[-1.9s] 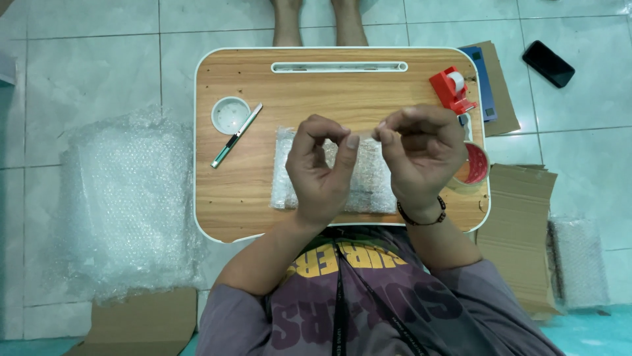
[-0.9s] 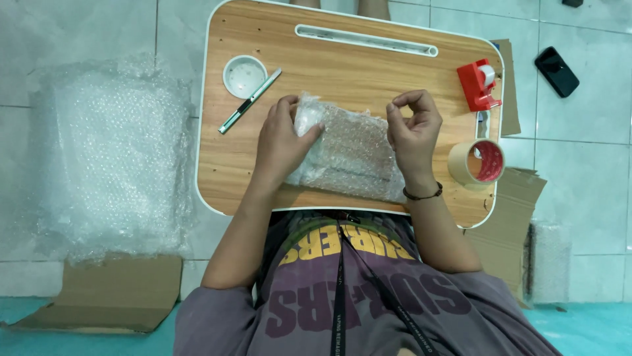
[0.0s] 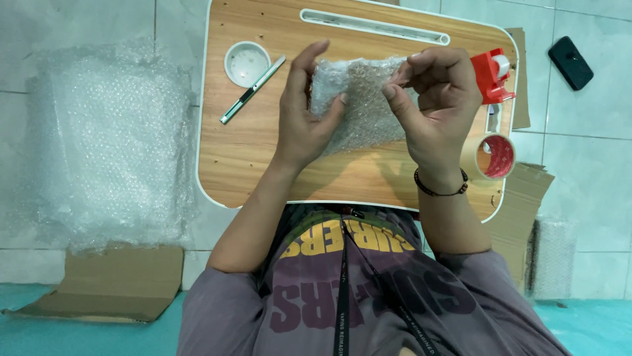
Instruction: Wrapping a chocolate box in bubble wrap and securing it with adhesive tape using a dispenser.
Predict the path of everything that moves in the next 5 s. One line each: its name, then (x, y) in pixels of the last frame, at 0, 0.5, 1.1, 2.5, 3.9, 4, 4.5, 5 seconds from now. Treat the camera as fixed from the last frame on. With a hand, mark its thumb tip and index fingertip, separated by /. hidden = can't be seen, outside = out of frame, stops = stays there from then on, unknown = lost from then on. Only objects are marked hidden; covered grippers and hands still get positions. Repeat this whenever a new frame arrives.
bubble-wrapped chocolate box: (367, 105) (364, 110) (369, 114) (395, 121) (397, 125) (397, 125) (398, 126) (393, 122)
strip of clear tape: (387, 79) (369, 83) (386, 34) (361, 45) (357, 49) stops
left hand: (343, 100)/(328, 48) (329, 87)/(327, 74) (342, 95)/(340, 85) (353, 106)/(359, 99) (355, 108)/(364, 103) (356, 108)/(365, 103) (364, 104)/(362, 96) (359, 104)/(359, 101)
right hand: (385, 87)/(415, 65) (375, 98)/(400, 80) (370, 89)/(377, 71) (368, 89)/(370, 92) (367, 90)/(370, 96) (366, 91)/(369, 96) (368, 88)/(370, 94) (362, 90)/(366, 95)

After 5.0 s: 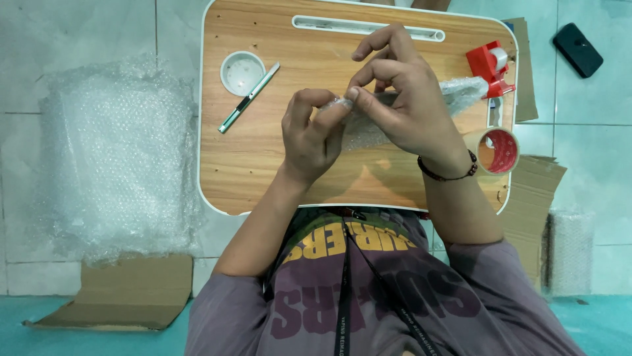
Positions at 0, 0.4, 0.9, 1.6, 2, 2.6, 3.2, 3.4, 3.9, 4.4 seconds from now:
strip of clear tape: (338, 51) (345, 41) (339, 49) (368, 52) (357, 65) (342, 84) (355, 63) (361, 63) hidden hidden
left hand: (347, 108)/(345, 104) (336, 99)/(335, 93) (325, 88)/(334, 76) (329, 90)/(332, 73) (332, 98)/(338, 78) (338, 92)/(340, 79) (339, 92)/(347, 78) (336, 92)/(344, 77) (337, 92)/(333, 76) (339, 96)/(336, 85)
right hand: (347, 93)/(351, 98) (343, 92)/(349, 94) (334, 94)/(334, 87) (380, 85)/(390, 55) (384, 78)/(396, 49) (363, 112)/(358, 86) (373, 96)/(374, 70) (369, 95)/(380, 70) (373, 110)/(369, 79) (362, 111)/(346, 78)

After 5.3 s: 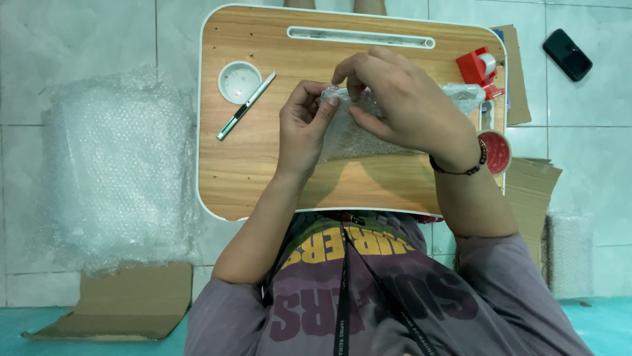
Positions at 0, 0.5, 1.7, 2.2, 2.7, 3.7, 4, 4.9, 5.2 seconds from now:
bubble-wrapped chocolate box: (380, 127) (380, 130) (387, 131) (392, 134) (401, 142) (376, 104) (357, 105) stops
left hand: (336, 100)/(334, 92) (337, 101)/(337, 91) (347, 123)/(338, 87) (353, 129)/(350, 109) (355, 139)/(358, 130) (332, 145)/(328, 125) (313, 124)/(297, 104) (297, 81)/(299, 73) (293, 81)/(294, 77)
right hand: (355, 108)/(340, 79) (350, 104)/(340, 67) (366, 95)/(354, 65) (369, 103)/(364, 67) (372, 129)/(369, 87) (340, 133)/(347, 99) (377, 108)/(384, 90) (370, 161)/(404, 100) (375, 164)/(404, 101)

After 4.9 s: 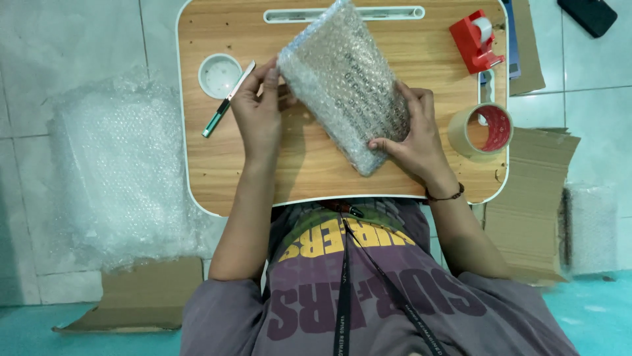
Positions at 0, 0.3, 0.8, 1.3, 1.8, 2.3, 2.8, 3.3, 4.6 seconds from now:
bubble-wrapped chocolate box: (346, 87) (346, 89) (347, 100) (347, 100) (349, 89) (345, 118) (351, 127) (346, 131) (344, 129)
green and silver utility knife: (228, 100) (228, 100) (228, 100) (228, 100) (228, 100) (228, 100) (228, 100) (238, 101) (224, 75)
left hand: (276, 72)/(280, 62) (273, 72)/(274, 68) (285, 113)/(271, 126) (310, 129)/(279, 106) (295, 92)/(281, 51) (378, 152)/(377, 89) (357, 137)/(337, 88) (234, 114)/(221, 98) (304, 114)/(266, 78)
right hand: (364, 149)/(397, 80) (368, 153)/(396, 81) (387, 123)/(393, 73) (395, 132)/(425, 76) (397, 113)/(420, 72) (352, 196)/(340, 175) (367, 136)/(368, 100) (372, 136)/(393, 91) (344, 178)/(359, 106)

